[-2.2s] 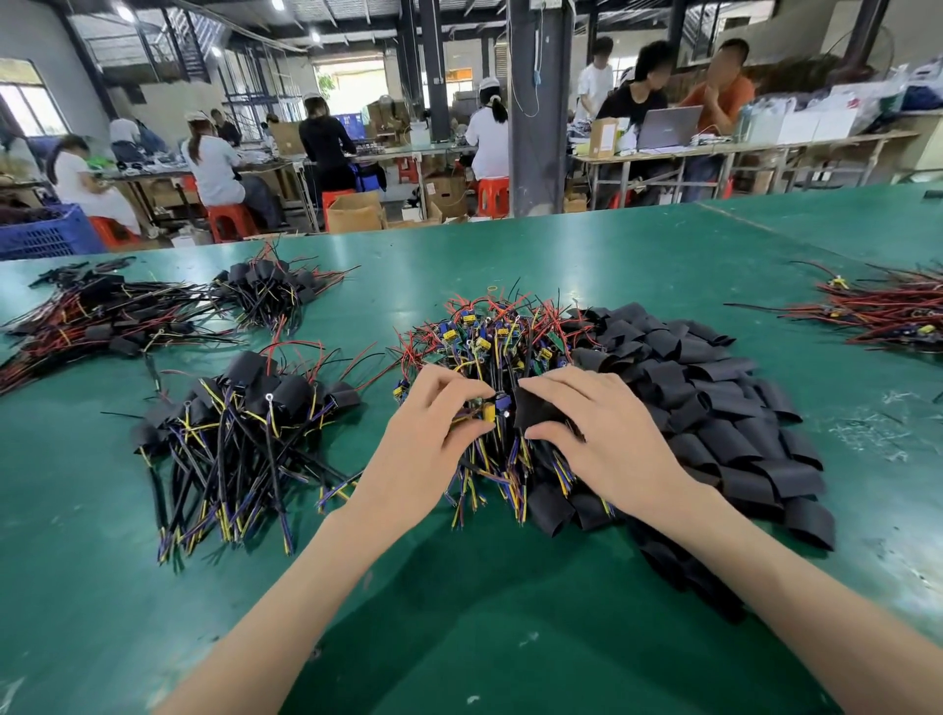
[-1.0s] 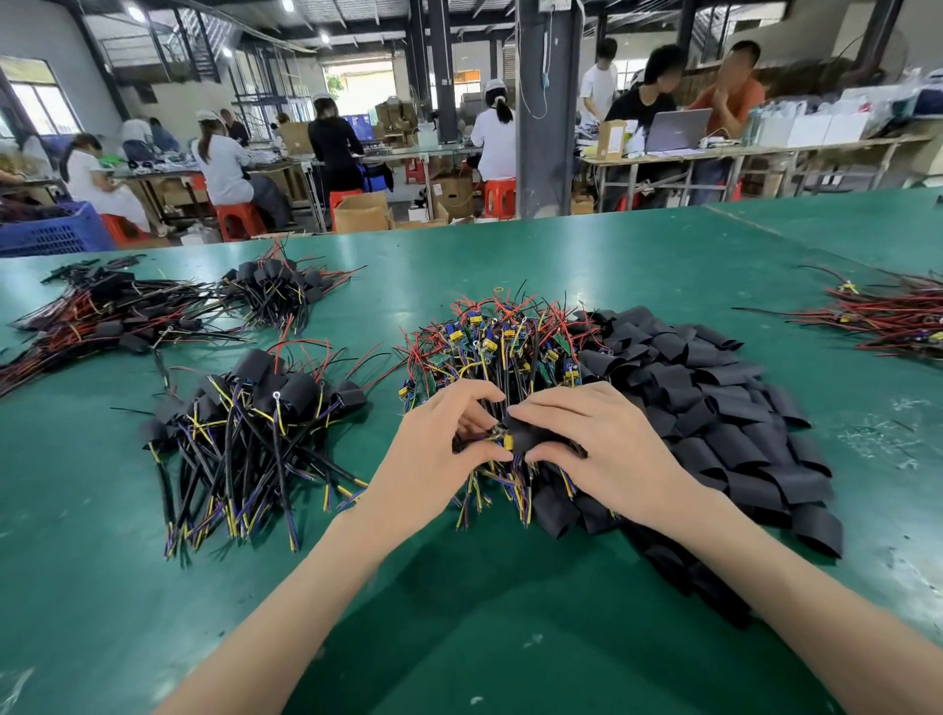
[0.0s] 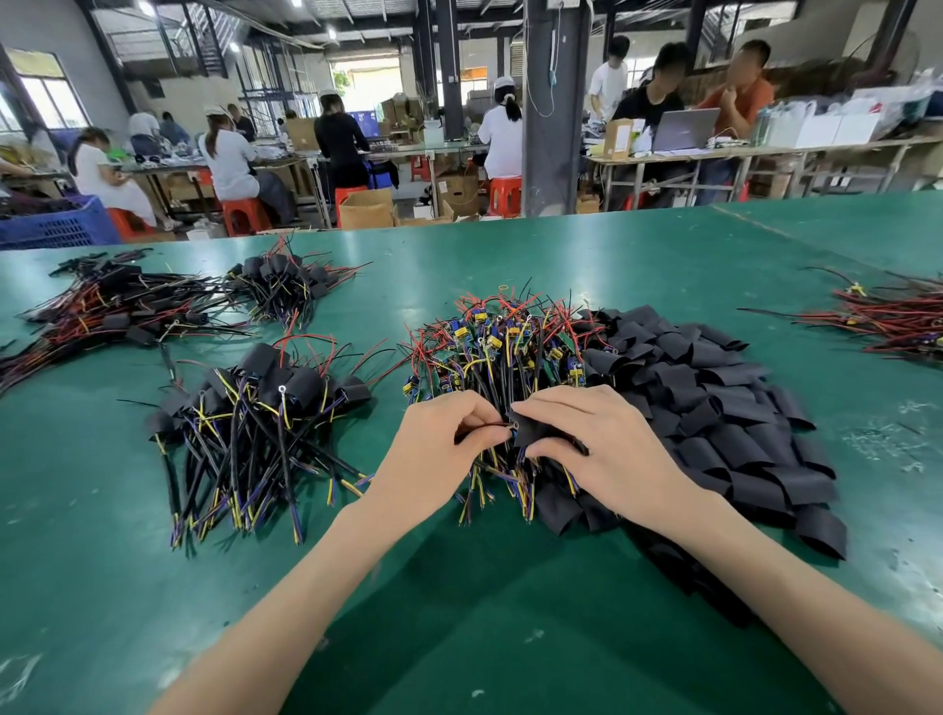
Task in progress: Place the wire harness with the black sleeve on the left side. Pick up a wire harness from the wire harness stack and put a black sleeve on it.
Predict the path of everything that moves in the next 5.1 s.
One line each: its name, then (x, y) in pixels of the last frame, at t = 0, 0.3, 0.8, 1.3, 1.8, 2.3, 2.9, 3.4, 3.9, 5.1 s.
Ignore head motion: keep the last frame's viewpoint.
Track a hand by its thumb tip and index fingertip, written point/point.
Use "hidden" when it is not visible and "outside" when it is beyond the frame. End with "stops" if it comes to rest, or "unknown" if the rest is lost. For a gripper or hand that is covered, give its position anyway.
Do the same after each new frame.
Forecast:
wire harness with small circuit board: (504, 429) (461, 377) (244, 381) hidden hidden hidden hidden hidden hidden hidden
black sleeve: (533, 431) (492, 375) (266, 358) hidden hidden hidden hidden hidden hidden hidden
wire harness with small circuit board: hidden hidden hidden hidden hidden hidden hidden (496, 319) (452, 240) (422, 381)
black sleeve: hidden hidden hidden hidden hidden hidden hidden (625, 385) (601, 396) (593, 382)
left hand: (504, 431)/(500, 429) (461, 379)/(457, 360) (253, 377)/(249, 358) (252, 391)/(238, 363) (325, 412)/(347, 396) (441, 337)/(441, 316) (489, 311)/(493, 296) (507, 314)/(504, 306) (446, 216)/(458, 216) (449, 373)/(459, 388)
right hand: (527, 446)/(518, 407) (539, 407)/(543, 348) (601, 384)/(607, 331) (645, 383)/(647, 358) (643, 389)/(640, 369) (623, 408)/(626, 381) (616, 416)/(612, 389) (622, 400)/(619, 365) (572, 406)/(577, 382) (573, 400)/(579, 367)

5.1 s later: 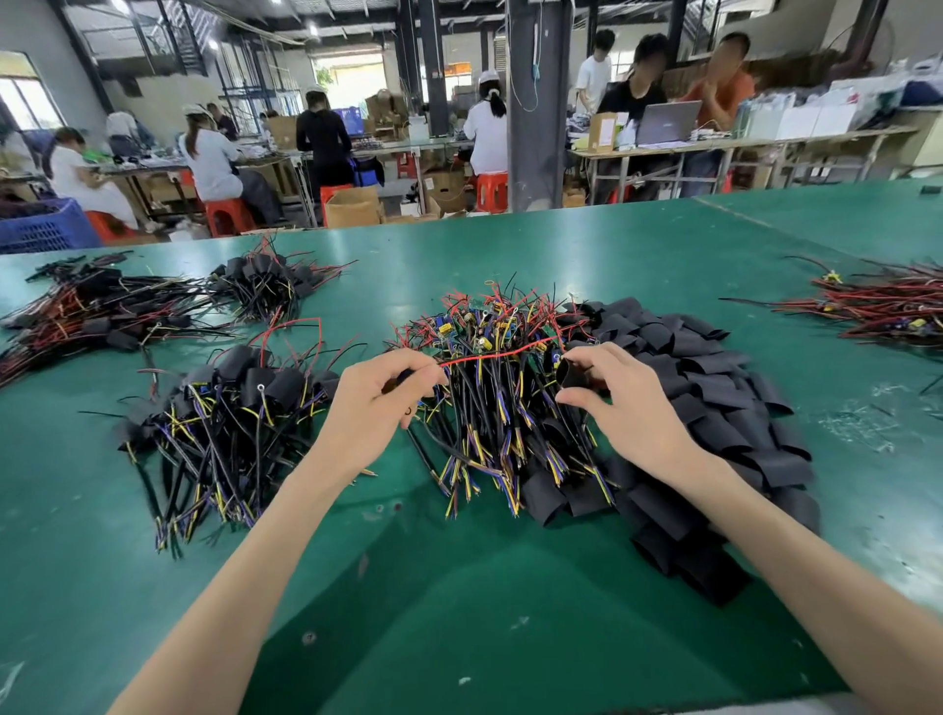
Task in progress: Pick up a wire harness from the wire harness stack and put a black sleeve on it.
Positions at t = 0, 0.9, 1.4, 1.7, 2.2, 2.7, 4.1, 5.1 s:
wire harness with small circuit board: (405, 377) (416, 398) (455, 404) (458, 400) (485, 410) (491, 420) stops
black sleeve: (576, 374) (584, 372) (534, 404) (531, 405) (526, 405) (527, 411) (527, 425) (526, 423)
left hand: (432, 369)/(442, 383) (447, 395)/(456, 407) (465, 417)/(484, 372) (473, 411)/(473, 386) (491, 428)/(490, 398) (496, 433)/(499, 403) (494, 442)/(503, 395) (485, 417)/(493, 424)
right hand: (557, 393)/(562, 359) (555, 390)/(556, 354) (520, 416)/(520, 378) (517, 419)/(513, 382) (522, 424)/(511, 381) (517, 431)/(510, 387) (513, 442)/(499, 401) (514, 440)/(502, 396)

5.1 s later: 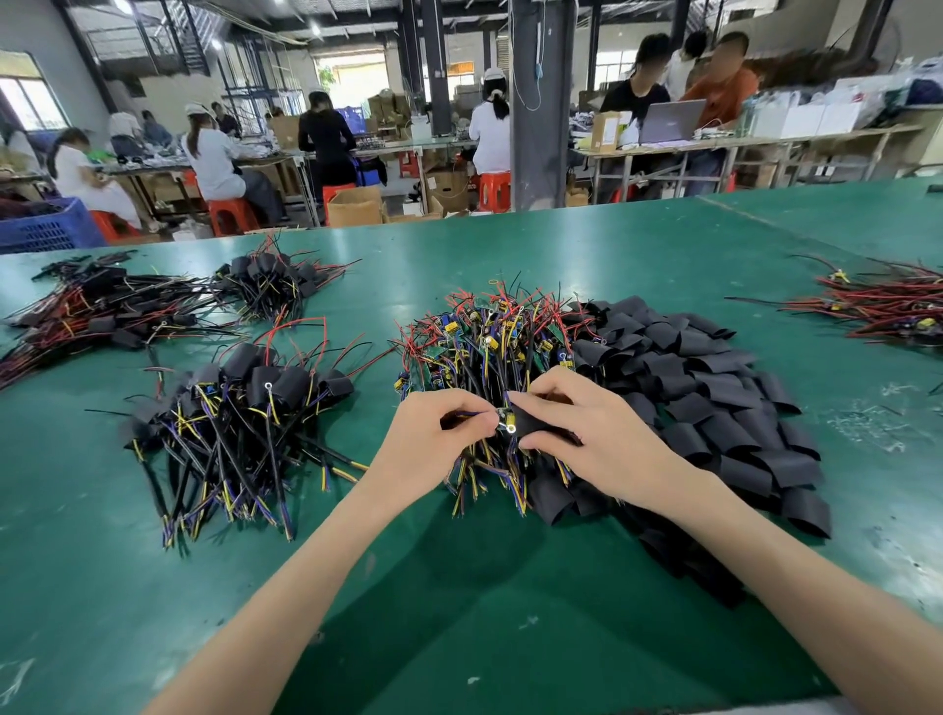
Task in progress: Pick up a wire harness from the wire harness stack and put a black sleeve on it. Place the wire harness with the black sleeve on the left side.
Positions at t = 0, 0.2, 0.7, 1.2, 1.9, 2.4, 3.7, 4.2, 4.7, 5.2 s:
wire harness with small circuit board: (501, 422) (499, 424) (501, 429) (502, 419) (502, 420) (479, 389) hidden hidden hidden hidden
black sleeve: (533, 422) (532, 427) (527, 433) (532, 422) (529, 419) (504, 391) hidden hidden hidden hidden
wire harness with small circuit board: hidden hidden hidden hidden hidden hidden hidden (453, 324) (452, 308) (413, 238)
black sleeve: hidden hidden hidden hidden hidden (587, 355) (587, 355) (589, 353) (595, 334) (585, 326)
left hand: (492, 416)/(500, 422) (493, 419)/(502, 425) (494, 426)/(506, 430) (496, 422)/(503, 415) (496, 425)/(503, 419) (470, 394)/(481, 376) (370, 333)/(381, 323) (459, 318)/(432, 325) (454, 288)/(452, 286) (422, 220)/(422, 217)
right hand: (521, 439)/(510, 395) (521, 439)/(508, 396) (516, 445)/(503, 401) (515, 433)/(509, 396) (509, 434)/(501, 399) (527, 401)/(529, 359) (587, 369)/(602, 350) (587, 368)/(594, 342) (596, 353)/(595, 305) (582, 344)/(576, 304)

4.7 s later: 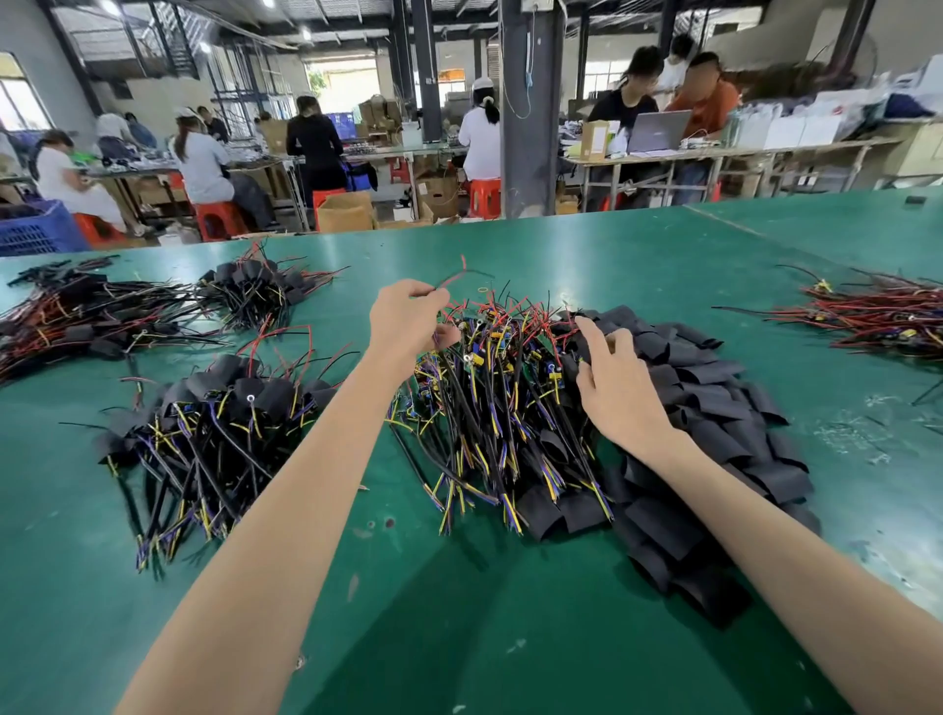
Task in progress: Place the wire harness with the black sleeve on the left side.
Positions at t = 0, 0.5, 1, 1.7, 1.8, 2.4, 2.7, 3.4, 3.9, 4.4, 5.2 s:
wire harness with small circuit board: (439, 318) (399, 249) (406, 282) (409, 308) (413, 311) (378, 286) (373, 285) (425, 268) (411, 282) (449, 305) (422, 292)
black sleeve: (584, 346) (573, 340) (579, 337) (551, 342) (527, 357) (452, 421) (453, 421) (460, 381) (503, 374) (522, 354) (519, 365)
left hand: (442, 298)/(439, 297) (408, 231)/(408, 227) (400, 262)/(398, 253) (392, 315)/(393, 302) (392, 317)/(394, 300) (364, 264)/(363, 262) (363, 268)/(372, 259) (422, 245)/(424, 241) (405, 256)/(406, 258) (445, 301)/(435, 303) (421, 287)/(408, 287)
right hand: (585, 364)/(584, 316) (570, 355)/(565, 315) (568, 350)/(571, 308) (545, 358)/(558, 314) (520, 374)/(527, 323) (450, 438)/(442, 396) (445, 439)/(439, 394) (454, 403)/(452, 366) (493, 392)/(493, 360) (515, 373)/(508, 348) (517, 383)/(509, 363)

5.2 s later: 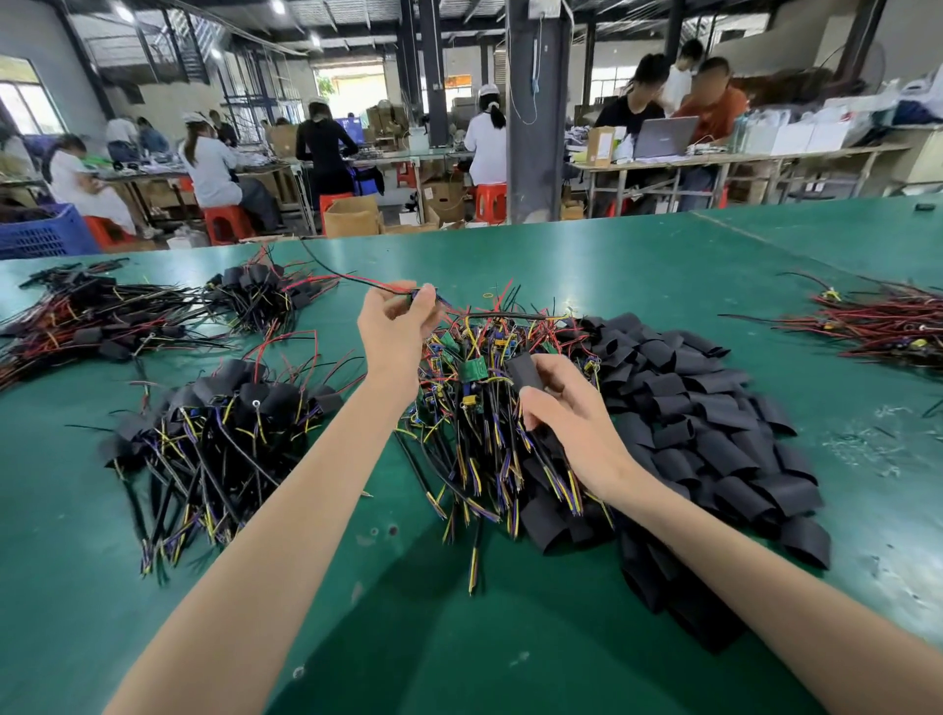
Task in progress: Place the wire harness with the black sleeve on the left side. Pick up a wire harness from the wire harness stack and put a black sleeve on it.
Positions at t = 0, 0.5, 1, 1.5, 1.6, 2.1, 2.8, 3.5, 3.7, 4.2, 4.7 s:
wire harness with small circuit board: (427, 299) (472, 338) (466, 341) (480, 350) (484, 340) (539, 311) (501, 313) (394, 295) (413, 366) (416, 401) (413, 402)
black sleeve: (525, 374) (529, 363) (542, 357) (530, 352) (540, 339) (595, 301) (554, 324) (559, 336) (562, 354) (561, 379) (560, 377)
wire harness with green circuit board: (476, 370) hidden hidden hidden hidden (449, 372) (502, 384) stops
left hand: (427, 293)/(413, 294) (475, 338)/(483, 325) (472, 323)/(483, 321) (512, 375)/(472, 293) (509, 389)/(476, 307) (470, 377)/(466, 368) (479, 300)/(493, 281) (439, 276)/(456, 278) (450, 355)/(457, 356) (453, 387)/(461, 380) (449, 397)/(450, 394)
right hand: (522, 391)/(514, 371) (524, 380)/(520, 363) (535, 358)/(531, 346) (524, 356)/(520, 350) (531, 344)/(529, 341) (583, 305)/(578, 307) (544, 333)/(546, 319) (549, 350)/(554, 322) (550, 367)/(556, 337) (555, 394)/(547, 360) (552, 392)/(546, 358)

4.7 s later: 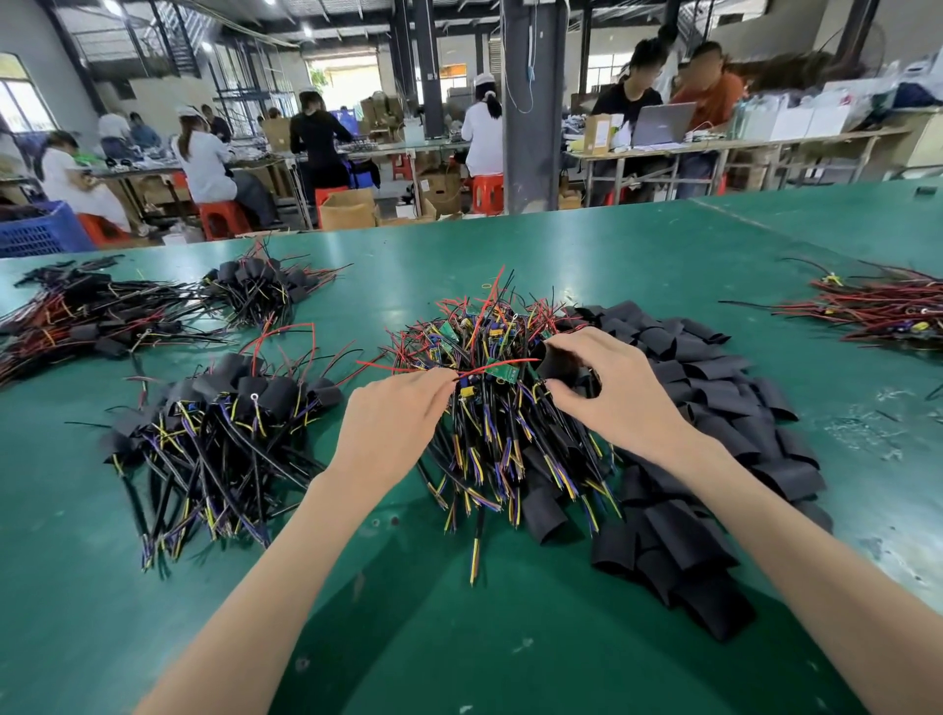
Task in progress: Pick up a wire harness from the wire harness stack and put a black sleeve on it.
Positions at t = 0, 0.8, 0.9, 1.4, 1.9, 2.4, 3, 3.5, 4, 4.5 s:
wire harness with small circuit board: (413, 392) (426, 404) (427, 404) (424, 404) (426, 405) (431, 405) (424, 408) (453, 388) (447, 385) (476, 390)
black sleeve: (560, 364) (551, 371) (549, 370) (532, 376) (531, 377) (512, 395) (562, 357) (581, 347) (557, 363) (544, 378)
left hand: (448, 386)/(450, 384) (475, 378)/(506, 360) (483, 378)/(513, 370) (478, 374)/(496, 372) (479, 375)/(494, 372) (470, 392)/(488, 378) (427, 353)/(437, 349) (437, 403)/(444, 409) (455, 386)/(437, 386) (475, 390)/(470, 411)
right hand: (553, 380)/(545, 346) (541, 388)/(532, 355) (541, 389)/(532, 354) (530, 396)/(521, 356) (526, 396)/(517, 357) (510, 407)/(500, 376) (549, 354)/(547, 347) (571, 340)/(570, 332) (552, 376)/(545, 341) (544, 393)/(533, 354)

